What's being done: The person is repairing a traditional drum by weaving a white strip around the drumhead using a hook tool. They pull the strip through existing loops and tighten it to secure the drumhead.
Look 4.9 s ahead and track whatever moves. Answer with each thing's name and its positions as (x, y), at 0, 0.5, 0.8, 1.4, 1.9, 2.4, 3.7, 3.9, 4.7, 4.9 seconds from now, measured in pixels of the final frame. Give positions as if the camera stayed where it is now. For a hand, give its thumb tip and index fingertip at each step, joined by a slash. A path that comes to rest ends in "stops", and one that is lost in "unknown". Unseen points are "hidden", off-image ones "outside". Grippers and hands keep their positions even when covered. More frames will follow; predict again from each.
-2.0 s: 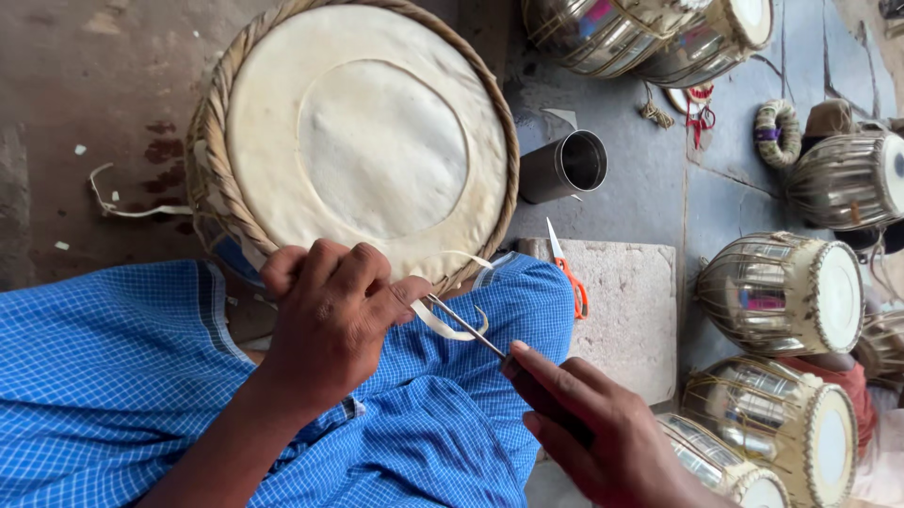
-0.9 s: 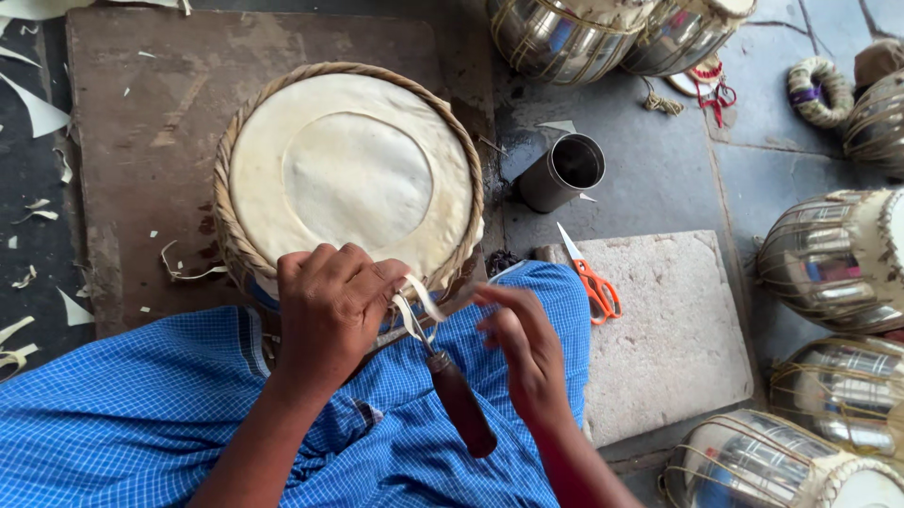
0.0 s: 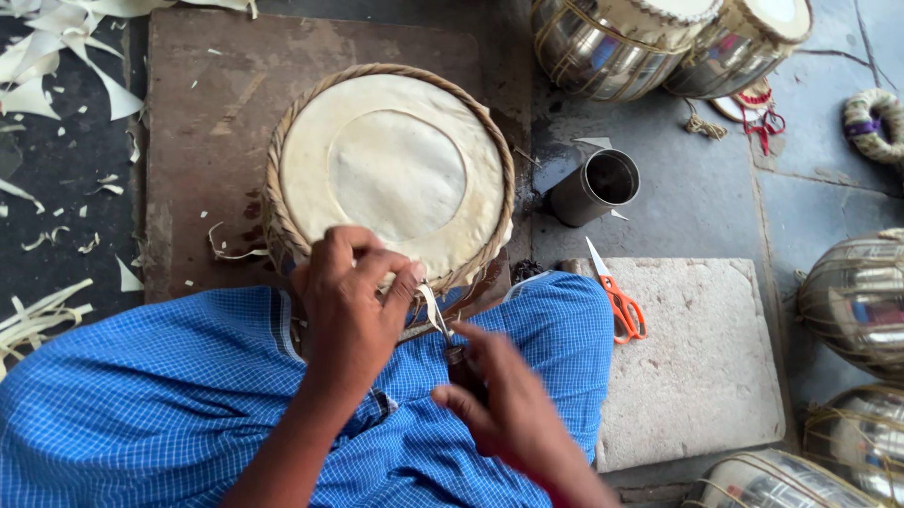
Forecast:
tabla drum with cream head and braided rim: (388, 186) (316, 237) (323, 233) (350, 222) (366, 206) (376, 219) (319, 153) (319, 156) stops
hook tool with dark wooden handle: (460, 364) (370, 397) (384, 394) (433, 486) (413, 424) (413, 424) (424, 239) (415, 237) (418, 252) (417, 254)
thin white hide strip: (431, 306) (354, 342) (363, 340) (393, 329) (403, 327) (402, 340) (336, 152) (343, 159) (348, 167) (345, 168)
left hand: (423, 270)/(405, 267) (341, 307)/(328, 308) (364, 311)/(348, 315) (370, 330)/(373, 309) (384, 323)/(379, 296) (388, 333)/(379, 309) (373, 180)/(345, 147) (377, 183)/(347, 148) (386, 199)/(350, 150) (384, 194)/(347, 151)
right hand: (436, 377)/(455, 322) (377, 414)/(385, 366) (386, 412)/(391, 370) (473, 468)/(458, 440) (426, 336)/(440, 360) (442, 328)/(438, 351) (431, 278)/(442, 231) (425, 268)/(434, 229) (432, 275)/(436, 236) (429, 268)/(430, 237)

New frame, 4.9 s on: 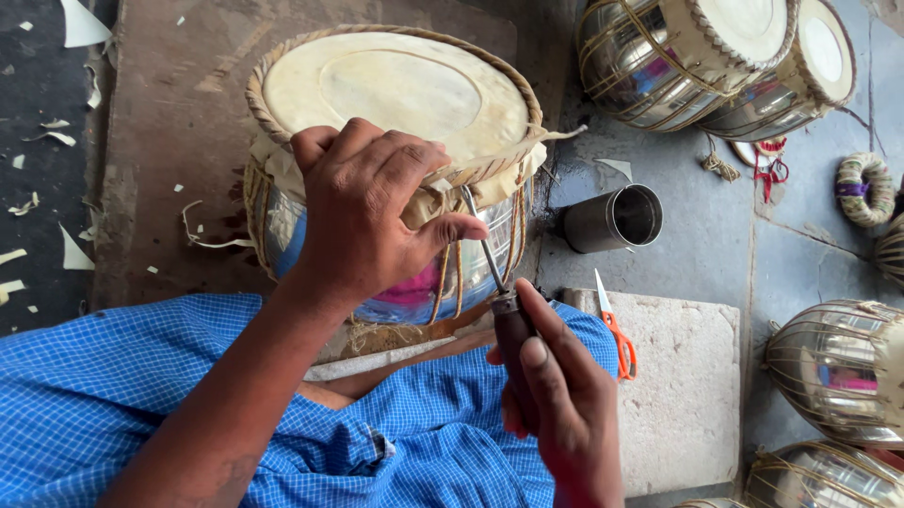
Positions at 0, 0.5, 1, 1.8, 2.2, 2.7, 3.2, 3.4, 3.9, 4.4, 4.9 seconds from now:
tabla drum with cream head and braided rim: (395, 167) (381, 149) (382, 146) (441, 336) (442, 371) (463, 376) (457, 370) (454, 371) (442, 361) (435, 367) (441, 353)
hook tool with dark wooden handle: (508, 310) (484, 281) (469, 262) (446, 474) stops
thin white hide strip: (438, 186) (413, 158) (412, 152) (479, 479) (465, 507) (489, 505) (481, 483) (457, 479) (445, 467) (449, 475) (466, 456)
left hand: (493, 236)/(441, 159) (471, 201)/(414, 138) (469, 207)/(407, 154) (466, 468)/(484, 464) (454, 500)/(476, 507) outside outside (478, 501)/(460, 495) (462, 477)/(443, 484) (485, 495)/(463, 486) (489, 487)/(470, 479)
right hand: (534, 341)/(524, 287) (515, 304)/(501, 262) (488, 285)/(483, 240) (504, 480)/(498, 449) outside/(467, 506) outside (484, 505)/(492, 499) (500, 506)/(496, 499) (502, 507)/(497, 499) outside/(567, 476) (493, 464)/(519, 458)

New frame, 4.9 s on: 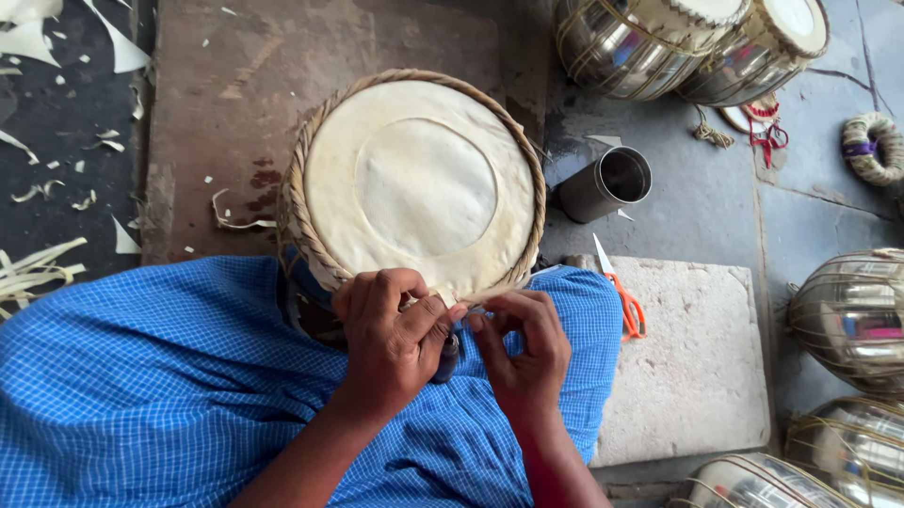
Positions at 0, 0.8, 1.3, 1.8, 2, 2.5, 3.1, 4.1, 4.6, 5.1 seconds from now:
tabla drum with cream head and braided rim: (412, 198) (415, 188) (425, 134) (429, 166) (433, 172) (433, 167) (427, 158) (438, 147) (428, 126) (419, 86)
hook tool with dark wooden handle: (448, 356) (448, 356) (463, 247) (443, 378) (443, 378) (443, 378) (443, 378) (443, 379) (541, 314) (528, 225)
thin white hide strip: (446, 299) (432, 292) (437, 148) (487, 282) (494, 308) (500, 316) (497, 287) (457, 91) stops
left hand: (464, 312)/(448, 308) (452, 310)/(443, 302) (434, 149)/(450, 131) (464, 288)/(468, 282) (467, 310)/(481, 298) (452, 295)/(479, 274) (444, 297)/(473, 263) (462, 275)/(472, 248) (470, 162)/(453, 142) (467, 119)/(447, 86)
right hand: (475, 317)/(495, 305) (457, 338)/(484, 323) (448, 296)/(460, 247) (504, 344)/(516, 327) (476, 310)/(487, 304) (487, 355)/(506, 357) (493, 310)/(491, 304) (456, 371)/(454, 354) (573, 321)/(547, 286) (530, 238)/(548, 190)

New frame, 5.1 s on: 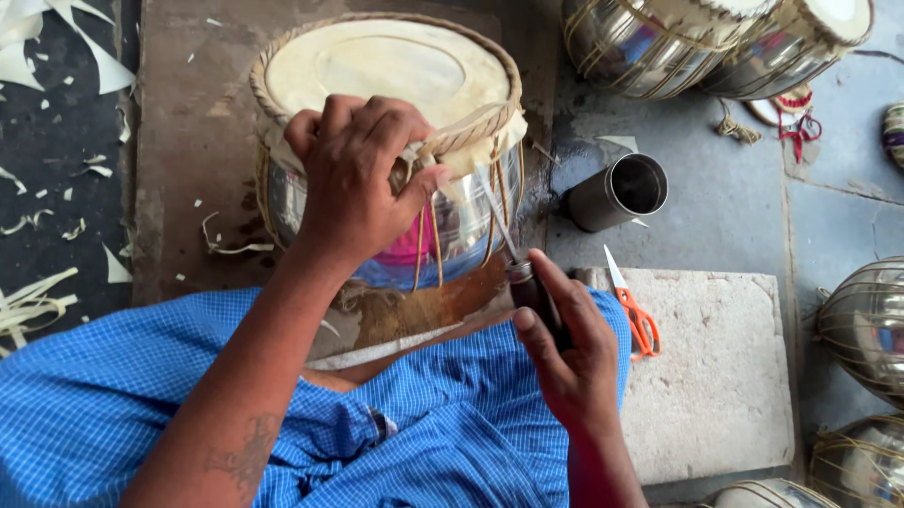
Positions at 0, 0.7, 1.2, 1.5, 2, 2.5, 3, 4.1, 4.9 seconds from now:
tabla drum with cream head and braided rim: (388, 141) (393, 129) (402, 118) (404, 120) (433, 140) (411, 122) (392, 95) (390, 105) (397, 118)
hook tool with dark wooden handle: (521, 277) (501, 265) (494, 259) (494, 260) (521, 255) (524, 287) (491, 214) (488, 223) (469, 251)
left hand: (446, 174)/(420, 140) (470, 186)/(412, 137) (465, 179)/(413, 124) (467, 180)/(411, 128) (498, 215)/(471, 212) (439, 98)/(423, 111) (448, 126)/(404, 74) (457, 138)/(401, 95) (458, 151)/(431, 135)
right hand: (518, 312)/(538, 255) (496, 292)/(506, 239) (492, 287)/(506, 230) (496, 288)/(507, 233) (500, 254)/(505, 195) (523, 325)/(539, 268) (488, 240)/(503, 183) (485, 250)/(496, 199) (454, 274)/(455, 208)

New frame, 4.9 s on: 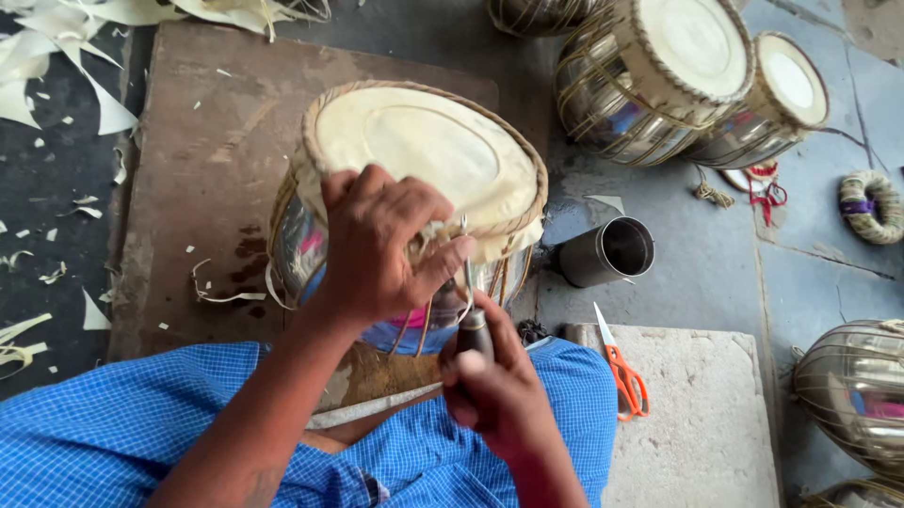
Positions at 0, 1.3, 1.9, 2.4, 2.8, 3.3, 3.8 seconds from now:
tabla drum with cream head and braided rim: (412, 205) (420, 336) (422, 332) (412, 348) (406, 329) (405, 326) (400, 324)
hook tool with dark wooden handle: (473, 327) (455, 507) stops
thin white hide strip: (460, 268) (481, 506) outside outside (460, 507) (415, 454) (411, 465)
left hand: (472, 240)/(444, 220) (443, 486)/(464, 477) (454, 473)/(482, 461) outside/(507, 503) (465, 484)/(464, 468) (438, 453)/(429, 463) (449, 464)/(439, 463)
right hand: (461, 358)/(461, 286) (524, 465)/(471, 501) outside/(479, 502) (483, 498)/(483, 483) (491, 468)/(512, 439) (506, 456)/(506, 440) (492, 453)/(491, 434)

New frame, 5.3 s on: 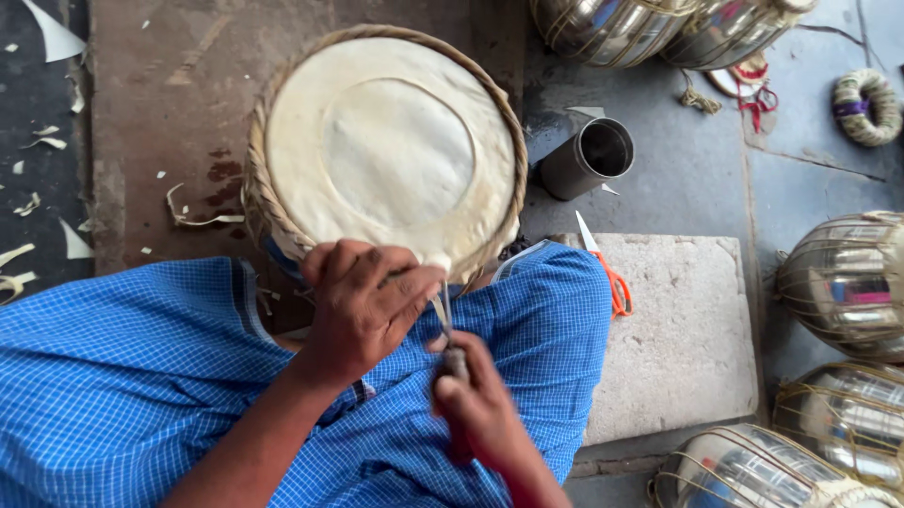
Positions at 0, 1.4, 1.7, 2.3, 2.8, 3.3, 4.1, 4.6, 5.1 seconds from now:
tabla drum with cream head and braided rim: (384, 164) (380, 149) (383, 151) (389, 143) (383, 132) (380, 122) (358, 114) (349, 116) (359, 148)
hook tool with dark wooden handle: (455, 364) (436, 473) (436, 473) (542, 389) (628, 126) (574, 112) (347, 53) outside (366, 176)
thin white hide strip: (439, 289) (431, 295) (434, 305) (416, 305) stops
left hand: (436, 285)/(442, 271) (407, 290)/(421, 263) (414, 306)/(422, 258) (401, 266)/(395, 229) (388, 219)/(385, 195) (390, 211)/(392, 180) (377, 201)/(378, 176) (364, 196)/(364, 182) (383, 238)/(374, 219)
right hand: (444, 385)/(440, 350) (439, 321)/(461, 331) (445, 332)/(453, 346) (591, 417)/(572, 390) (615, 130)/(643, 102) unknown

